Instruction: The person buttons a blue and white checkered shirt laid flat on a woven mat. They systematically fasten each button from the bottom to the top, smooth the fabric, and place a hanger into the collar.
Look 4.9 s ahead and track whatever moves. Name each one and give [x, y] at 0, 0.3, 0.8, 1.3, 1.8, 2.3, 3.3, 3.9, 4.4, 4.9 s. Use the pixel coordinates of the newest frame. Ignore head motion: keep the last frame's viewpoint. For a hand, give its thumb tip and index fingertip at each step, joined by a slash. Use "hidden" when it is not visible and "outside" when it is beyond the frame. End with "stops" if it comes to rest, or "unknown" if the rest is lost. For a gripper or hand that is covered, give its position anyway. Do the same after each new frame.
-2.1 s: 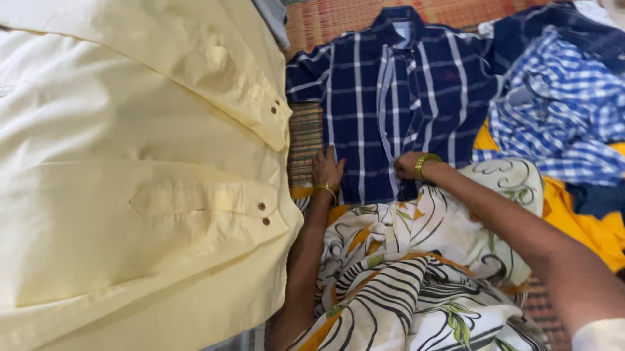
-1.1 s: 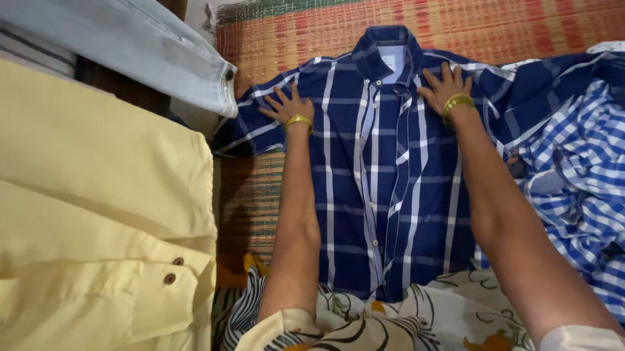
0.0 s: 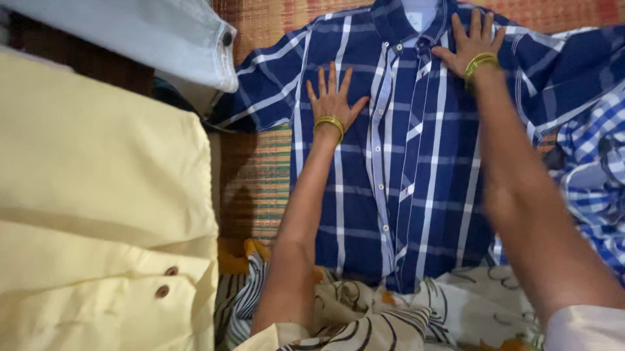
navy blue shirt with white checks: [402, 132] [411, 128] [427, 132] [414, 152] [409, 172] [422, 175] [399, 211] [406, 218] [405, 224] [416, 190]
left hand: [368, 98]/[350, 66] [370, 95]/[347, 64] [355, 206]/[336, 172] [350, 212]/[332, 181] [378, 276]/[372, 239] [375, 278]/[380, 268] [363, 256]/[362, 251] [351, 275]/[356, 269] [336, 257]/[337, 249] [314, 255]/[305, 231]
right hand: [433, 50]/[456, 15] [433, 121]/[446, 86] [397, 134]/[392, 105] [385, 191]/[391, 164] [416, 230]/[420, 213] [404, 263]/[408, 250] [383, 300]/[368, 277] [382, 274]/[380, 257] [366, 294]/[365, 287] [408, 267]/[401, 247]

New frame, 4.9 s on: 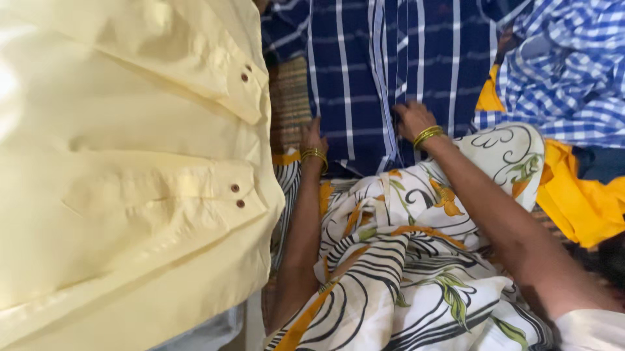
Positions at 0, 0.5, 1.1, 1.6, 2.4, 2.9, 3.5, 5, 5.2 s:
navy blue shirt with white checks: [398, 54] [408, 50] [399, 51] [399, 39] [394, 49] [397, 45] [398, 53] stops
left hand: [326, 140]/[317, 121] [387, 121]/[377, 92] [380, 18]/[376, 12] outside [380, 58]/[366, 38] [399, 124]/[378, 91] [319, 128]/[295, 114] [385, 114]/[385, 109] [387, 120]/[384, 115]
right hand: [401, 123]/[394, 110] [392, 88]/[397, 68] [390, 69]/[404, 41] [388, 61]/[394, 39] [395, 61]/[406, 35] [397, 76]/[410, 53] [376, 160]/[367, 147] [391, 123]/[402, 117] [401, 118]/[404, 115]

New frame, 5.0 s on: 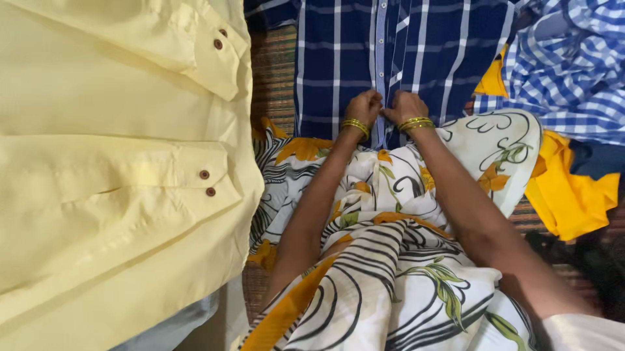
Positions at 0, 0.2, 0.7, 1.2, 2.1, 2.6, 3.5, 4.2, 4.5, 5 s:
left hand: [378, 102]/[379, 97] [380, 110]/[377, 103] [376, 109]/[374, 104] [392, 99]/[383, 94] [382, 104]/[377, 102] [383, 108]/[377, 106] [381, 100]/[377, 98] [370, 107]/[363, 101] [367, 106]/[364, 105] [370, 104]/[368, 102]
right hand: [383, 113]/[395, 107] [394, 108]/[398, 104] [392, 102]/[395, 102] [401, 93]/[394, 92] [403, 88]/[396, 88] [394, 91]/[394, 88] [377, 99]/[385, 102] [384, 108]/[390, 110] [382, 107]/[387, 106] [379, 107]/[383, 103]

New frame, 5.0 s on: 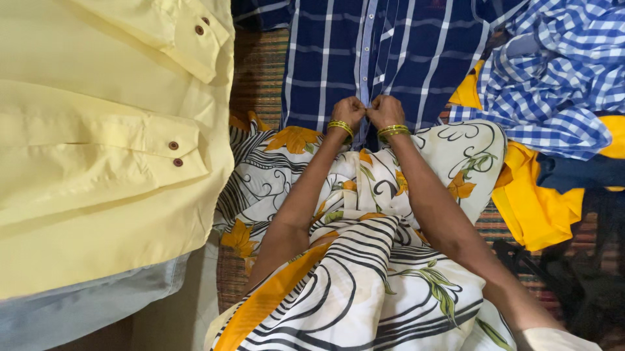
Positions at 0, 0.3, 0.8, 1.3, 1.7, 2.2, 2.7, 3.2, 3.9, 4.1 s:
left hand: [363, 109]/[361, 107] [364, 109]/[361, 108] [362, 109]/[360, 108] [361, 108]/[359, 108] [359, 109]/[355, 97] [362, 109]/[365, 106] [365, 88]/[366, 84] [365, 88]/[361, 84] stops
right hand: [371, 111]/[374, 108] [371, 112]/[375, 110] [370, 107]/[368, 110] [367, 109]/[370, 109] [368, 111]/[370, 112] [381, 78]/[379, 81] [374, 90]/[382, 86] [380, 88]/[382, 89] [386, 90]/[388, 94] [383, 90]/[388, 94]

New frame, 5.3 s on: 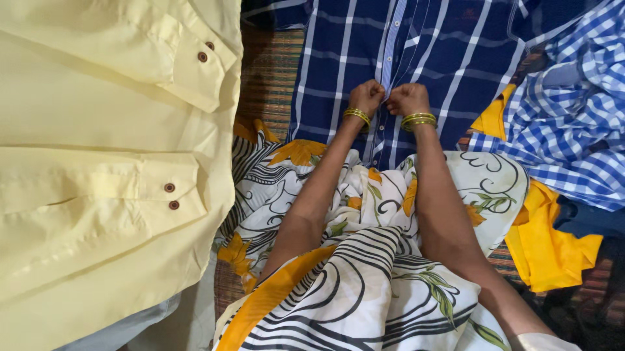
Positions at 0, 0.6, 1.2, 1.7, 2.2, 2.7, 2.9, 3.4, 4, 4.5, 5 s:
left hand: [385, 91]/[382, 90] [382, 90]/[378, 91] [376, 96]/[384, 83] [384, 102]/[391, 90] [383, 87]/[385, 81] [388, 70]/[388, 63] [388, 71]/[386, 66] [392, 67]/[389, 63] [412, 64]/[403, 55] [393, 71]/[390, 65] [391, 70]/[386, 66]
right hand: [391, 94]/[391, 96] [387, 93]/[391, 95] [398, 81]/[400, 84] [397, 69]/[408, 64] [402, 70]/[408, 72] [393, 63]/[406, 70] [392, 63]/[405, 68] [410, 62]/[410, 66] [414, 62]/[408, 64] [414, 57]/[411, 60] [415, 56]/[412, 59]

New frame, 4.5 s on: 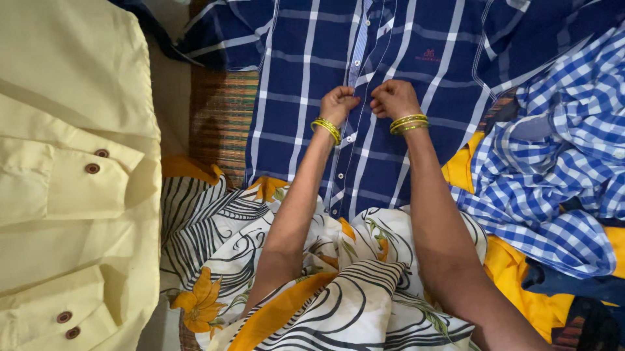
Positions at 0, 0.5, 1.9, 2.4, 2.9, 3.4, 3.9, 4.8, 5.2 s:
left hand: [359, 99]/[356, 92] [355, 100]/[351, 95] [352, 103]/[352, 93] [359, 104]/[353, 103] [360, 105]/[357, 103] [357, 104]/[356, 103] [358, 102]/[355, 99] [273, 99]/[247, 82] [259, 92]/[237, 68]
right hand: [377, 92]/[374, 95] [376, 93]/[374, 95] [374, 103]/[377, 106] [371, 105]/[376, 107] [369, 106]/[375, 106] [367, 101]/[365, 105] [361, 108]/[366, 108] [403, 80]/[412, 68] [407, 89]/[423, 63]

